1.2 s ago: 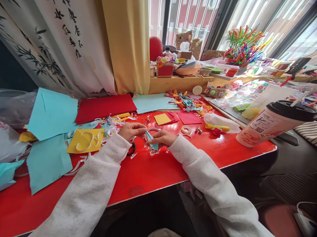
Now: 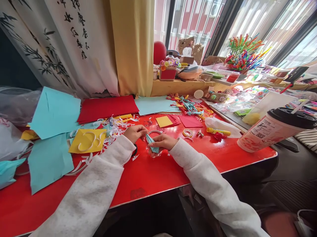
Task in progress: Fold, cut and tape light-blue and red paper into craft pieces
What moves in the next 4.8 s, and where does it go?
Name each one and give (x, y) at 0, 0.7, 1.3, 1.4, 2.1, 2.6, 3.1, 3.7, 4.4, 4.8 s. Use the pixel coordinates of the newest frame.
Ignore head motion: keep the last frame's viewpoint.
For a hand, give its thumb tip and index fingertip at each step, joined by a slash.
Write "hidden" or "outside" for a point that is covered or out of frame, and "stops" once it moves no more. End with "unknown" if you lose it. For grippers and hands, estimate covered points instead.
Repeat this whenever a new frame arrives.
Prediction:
folded light-blue paper piece: (153, 144) (152, 131) (155, 133) (154, 132) (154, 127) (153, 129) (152, 130) (152, 134) (170, 118) (153, 134)
thin white tape roll: (155, 137) (155, 141) (155, 141) (155, 141) (155, 141) (155, 141) (155, 141) (155, 141) (155, 132) (148, 126)
left hand: (148, 131)/(147, 134) (154, 136)/(154, 129) (154, 137)/(156, 130) (154, 136)/(155, 128) (154, 133)/(153, 135) (154, 135)/(154, 136) (152, 135)/(151, 136) (153, 131)/(151, 132) (156, 136)/(154, 136) (149, 124)/(148, 121)
right hand: (150, 145)/(149, 147) (153, 133)/(150, 134) (152, 135)/(149, 134) (153, 133)/(150, 133) (155, 131)/(153, 132) (154, 131)/(155, 134) (154, 132)/(153, 135) (151, 137)/(152, 141) (169, 119)/(168, 120) (158, 138)/(155, 139)

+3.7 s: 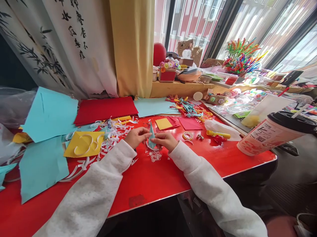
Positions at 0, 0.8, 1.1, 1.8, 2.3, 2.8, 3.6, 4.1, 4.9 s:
folded light-blue paper piece: (152, 137) (170, 120) (153, 138) (164, 129) (165, 127) (163, 125) (157, 131) (161, 127) (155, 129)
thin white tape roll: (154, 145) (155, 135) (148, 129) (156, 141) (157, 144) (138, 148) (130, 158) (146, 151) (152, 149)
left hand: (153, 134)/(151, 135) (156, 139)/(154, 139) (149, 127)/(148, 123) (152, 135)/(153, 134) (152, 137)/(155, 134) (142, 128)/(141, 124) (154, 140)/(153, 139) (156, 135)/(158, 130) (156, 133)/(144, 130)
right hand: (150, 140)/(152, 144) (170, 121)/(168, 122) (158, 142)/(155, 143) (166, 136)/(162, 138) (167, 132)/(163, 135) (164, 129)/(160, 130) (161, 132)/(160, 131) (162, 127)/(160, 131) (156, 134)/(155, 133)

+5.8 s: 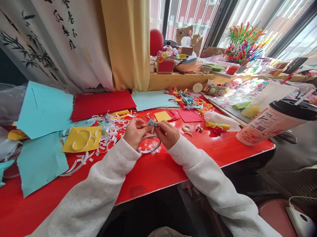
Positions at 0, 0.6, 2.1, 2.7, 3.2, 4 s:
folded light-blue paper piece: (153, 124) (152, 124) (156, 122) (158, 121) (160, 121) (161, 121)
thin white tape roll: (149, 144) (150, 145) (150, 141) (150, 144) (147, 148) (152, 150)
left hand: (154, 126)/(143, 123) (155, 125)/(149, 122) (156, 127)/(152, 128) (158, 129)/(157, 131) (159, 132)/(152, 139) (160, 130)/(158, 131)
right hand: (156, 128)/(152, 126) (157, 127)/(152, 125) (159, 122)/(156, 123) (162, 125)/(157, 120) (165, 124)/(159, 124) (165, 123)/(161, 123)

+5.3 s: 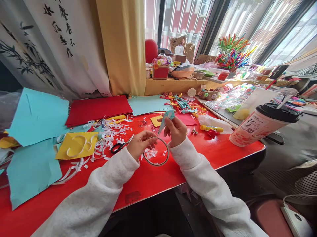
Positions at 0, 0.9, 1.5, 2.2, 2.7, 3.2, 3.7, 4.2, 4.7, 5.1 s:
folded light-blue paper piece: (168, 118) (155, 124) (153, 129) (107, 113) (146, 134) (148, 128) (154, 131) (130, 139) (117, 130) (120, 133)
thin white tape roll: (156, 151) (152, 160) (154, 165) (134, 117) (133, 125) (139, 130) (143, 128) (119, 126) (106, 122) (111, 120)
black-handled scissors: (121, 145) (121, 145) (121, 145) (121, 145) (121, 145) (121, 145) (121, 145) (121, 145) (108, 147) (123, 150)
left hand: (158, 138)/(156, 137) (159, 140)/(157, 143) (157, 139)/(156, 143) (119, 110)/(125, 105) (146, 132)/(146, 116) (142, 132)/(144, 118) (140, 124)/(145, 124) (128, 122)/(126, 115) (116, 120)/(115, 105) (123, 125)/(118, 112)
right hand: (167, 118)/(163, 118) (155, 127)/(152, 128) (155, 126)/(149, 128) (225, 132)/(213, 128) (153, 148)/(150, 135) (154, 134)/(151, 125) (152, 127)/(151, 132) (124, 139)/(129, 146) (111, 151)/(122, 148) (130, 148)/(131, 140)

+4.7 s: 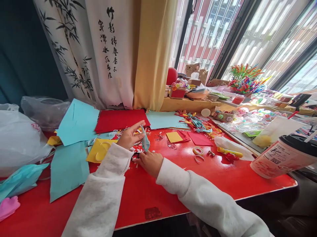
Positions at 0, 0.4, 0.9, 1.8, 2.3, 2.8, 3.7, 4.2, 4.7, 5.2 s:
folded light-blue paper piece: (145, 142) (147, 145) (151, 147) (165, 153) (164, 156) (161, 154) (156, 153) (156, 154) (159, 143) (164, 150)
thin white tape roll: (137, 134) (141, 132) (144, 134) (150, 141) (150, 141) hidden hidden (148, 136) (149, 131) (150, 142)
black-handled scissors: (137, 156) (148, 161) (163, 138) (165, 145) (164, 147) (163, 146) (169, 146) (167, 149) (168, 149) (168, 145)
left hand: (146, 134)/(145, 120) (151, 138)/(147, 126) (153, 141)/(150, 123) (158, 140)/(157, 136) (161, 143)/(157, 130) (153, 133)/(152, 140) (158, 140)/(154, 138) (158, 140)/(152, 133) (156, 140)/(156, 126) (152, 140)/(157, 134)
right hand: (135, 160)/(142, 159) (149, 160)/(151, 152) (163, 138)/(160, 138) (163, 150)/(165, 139) (163, 154)/(163, 142) (161, 152)/(164, 141) (169, 148)/(162, 147) (167, 153)/(159, 147) (160, 150)/(164, 137) (164, 148)/(164, 139)

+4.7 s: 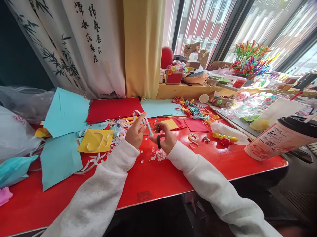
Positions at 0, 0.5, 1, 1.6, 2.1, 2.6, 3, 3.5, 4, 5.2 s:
folded light-blue paper piece: (150, 131) (156, 138) (159, 144) (144, 143) (149, 142) (153, 144) (151, 144) (151, 142) (151, 143) (143, 146)
thin white tape roll: (139, 118) (141, 130) hidden hidden hidden hidden hidden hidden hidden hidden
left hand: (147, 128)/(146, 113) (143, 128)/(148, 122) (128, 126)/(133, 128) (148, 131)/(146, 127) (148, 130)/(145, 121) (152, 133)/(147, 122) (150, 133)/(145, 120) (150, 132)/(143, 118) (149, 132)/(143, 117) (145, 135)/(142, 120)
right hand: (152, 137)/(156, 125) (156, 136)/(156, 126) (157, 142)/(157, 129) (153, 137)/(152, 134) (151, 140)/(151, 142) (150, 141)/(155, 146) (151, 140)/(157, 147) (151, 141)/(157, 147) stops

